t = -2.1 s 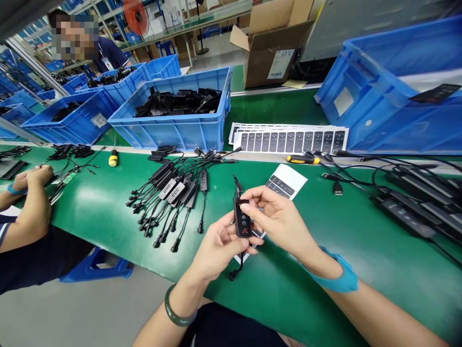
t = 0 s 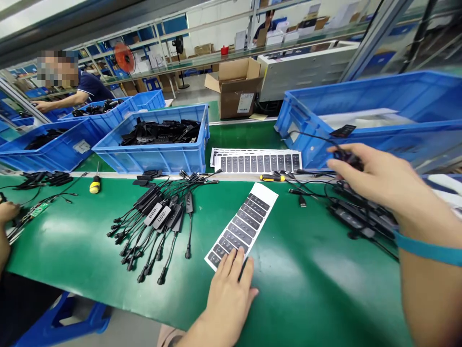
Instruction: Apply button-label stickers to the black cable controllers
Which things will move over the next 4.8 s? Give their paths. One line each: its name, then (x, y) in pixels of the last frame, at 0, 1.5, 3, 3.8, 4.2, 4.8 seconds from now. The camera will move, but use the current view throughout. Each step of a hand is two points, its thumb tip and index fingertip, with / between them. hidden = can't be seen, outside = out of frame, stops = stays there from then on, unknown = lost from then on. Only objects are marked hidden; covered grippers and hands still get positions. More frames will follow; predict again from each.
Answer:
black cable controller: (189, 202) (201, 219) (186, 212) (214, 234) stops
black button-label sticker: (258, 201) (250, 196) (238, 201) (218, 235) stops
left hand: (249, 284)/(250, 259) (196, 224)/(211, 219) (198, 224)/(196, 210) (233, 253)/(225, 224) stops
right hand: (323, 165)/(324, 155) (260, 189)/(265, 184) (249, 198)/(252, 194) (217, 222)/(220, 221) stops

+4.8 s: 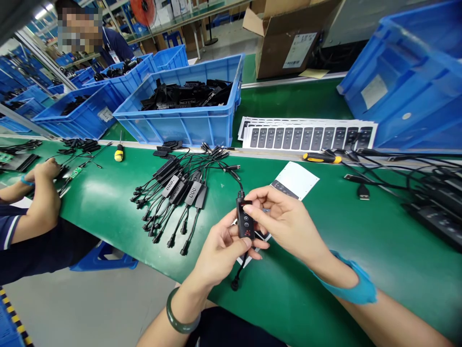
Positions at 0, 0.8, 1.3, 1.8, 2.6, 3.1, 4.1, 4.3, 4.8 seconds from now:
black cable controller: (244, 220) (245, 215) (241, 220) outside hidden hidden hidden hidden hidden
black cable controller: (193, 193) (193, 193) (193, 193) (193, 193) (192, 192) (205, 193) (249, 219) stops
white sheet of button-label stickers: (276, 202) (276, 202) (276, 202) (269, 212) (286, 206) stops
black button-label sticker: (284, 190) (284, 190) (284, 190) (284, 190) (373, 147) (284, 186) (254, 222) stops
left hand: (261, 238)/(255, 206) (268, 246)/(260, 230) (248, 220)/(253, 230) (260, 274)/(273, 250) (201, 214)/(204, 204) (209, 204)/(206, 199) (264, 243)/(253, 207) (263, 243)/(253, 206) (264, 239)/(254, 207)
right hand: (244, 205)/(245, 202) (232, 233)/(230, 203) (239, 215)/(230, 195) outside (394, 132)/(407, 141) (297, 173)/(299, 176) (248, 203)/(253, 203) stops

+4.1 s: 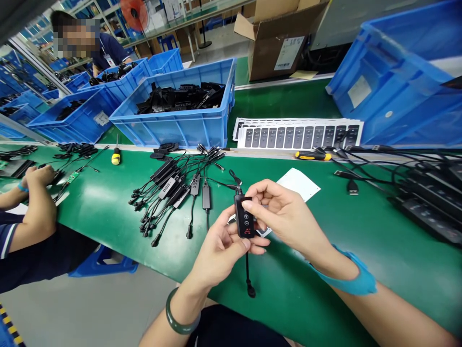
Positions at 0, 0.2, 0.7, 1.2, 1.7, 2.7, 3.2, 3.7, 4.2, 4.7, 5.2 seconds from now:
black cable controller: (243, 216) (242, 216) (242, 217) (243, 217) (242, 215) (325, 179) hidden hidden hidden hidden hidden
black cable controller: (206, 198) (206, 198) (206, 198) (206, 198) (206, 198) (206, 198) (206, 198) (196, 198) (208, 203) (162, 150) (235, 210)
white sheet of button-label stickers: (278, 202) (278, 202) (278, 202) (278, 202) (278, 202) (278, 202) (262, 215) stops
black button-label sticker: (247, 218) (246, 217) (246, 218) (247, 217) (243, 215) (325, 181) hidden hidden hidden hidden hidden
black button-label sticker: (275, 199) (275, 199) (275, 199) (275, 199) (275, 199) (275, 199) (275, 199) (316, 161) (255, 196) (266, 195) (245, 211)
left hand: (258, 238)/(247, 205) (257, 238)/(247, 204) (258, 234)/(248, 205) (259, 235)/(248, 206) (261, 238)/(250, 210) (240, 217)/(239, 205) (237, 239)/(248, 232) (220, 218)/(220, 211) (209, 206)/(213, 199) (169, 164)/(171, 150) (254, 232)/(245, 202)
right hand: (241, 201)/(247, 201) (240, 200)/(247, 201) (241, 202)/(245, 201) (242, 202)/(245, 201) (235, 224)/(236, 185) (323, 162)/(308, 145) (289, 186)/(279, 181) (327, 150)/(328, 156) (263, 180)/(266, 183) (273, 179)/(275, 179) (244, 198)/(248, 196)

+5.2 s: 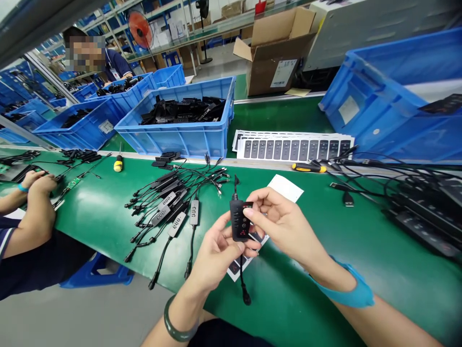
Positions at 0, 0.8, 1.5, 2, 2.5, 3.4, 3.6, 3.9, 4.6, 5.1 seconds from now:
black cable controller: (238, 221) (241, 224) (240, 224) (240, 225) (245, 228) hidden hidden hidden hidden hidden
black cable controller: (194, 212) (194, 212) (194, 212) (194, 212) (194, 212) (194, 212) (194, 212) (194, 212) (202, 207) (223, 220)
white sheet of button-label stickers: (261, 224) (261, 224) (261, 224) (261, 224) (261, 224) (254, 224) (264, 224) (266, 223) (260, 209) (260, 209)
black button-label sticker: (266, 216) (266, 216) (266, 216) (266, 216) (266, 216) (266, 216) (266, 216) (275, 220) (261, 196) (260, 206)
left hand: (254, 242)/(245, 211) (256, 247)/(247, 211) (256, 244)/(248, 212) (259, 243)/(247, 212) (263, 250)/(258, 231) (252, 284)/(260, 260) (254, 280)/(260, 258) (246, 271)/(254, 251) (200, 209)/(204, 208) (238, 229)/(236, 216)
right hand: (244, 208)/(248, 206) (241, 211)/(245, 208) (241, 212)/(244, 208) (240, 214)/(243, 208) (232, 232)/(231, 206) unknown

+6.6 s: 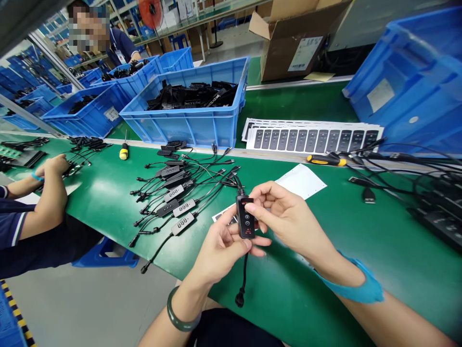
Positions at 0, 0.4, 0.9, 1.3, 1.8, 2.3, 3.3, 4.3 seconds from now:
black cable controller: (243, 217) (244, 216) (245, 217) (246, 217) (246, 218) (247, 219) (253, 219) outside
black button-label sticker: (248, 218) (250, 217) (251, 217) (250, 217) (252, 218) (253, 219) (260, 219) hidden
left hand: (260, 241)/(250, 203) (260, 239)/(250, 202) (261, 240)/(250, 204) (259, 238)/(251, 203) (264, 238)/(250, 203) (263, 238)/(248, 201) (269, 232)/(267, 231) (245, 253)/(253, 237)
right hand: (245, 203)/(252, 202) (246, 202)/(253, 201) (246, 202)/(252, 202) (245, 203)/(251, 202) (244, 204)/(251, 203) (244, 204)/(253, 203) (247, 198)/(237, 201) outside

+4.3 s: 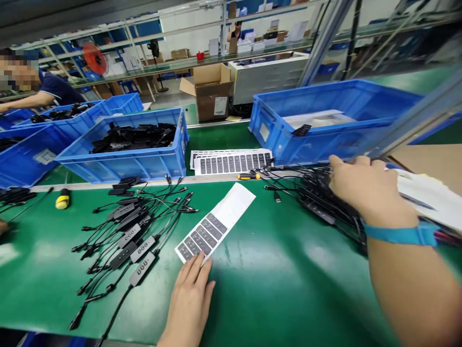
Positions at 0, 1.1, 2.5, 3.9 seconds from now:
black cable controller: (142, 268) (153, 254) (195, 241) (194, 243)
white sheet of button-label stickers: (215, 226) (206, 218) stops
black button-label sticker: (217, 224) (211, 210) (201, 240) (202, 243)
left hand: (209, 279)/(213, 259) (158, 261)/(159, 254) (207, 259)/(200, 230) (209, 256)/(202, 229)
right hand: (326, 169)/(329, 160) (218, 198)/(220, 201) (194, 228)/(200, 224) (192, 232)/(197, 228)

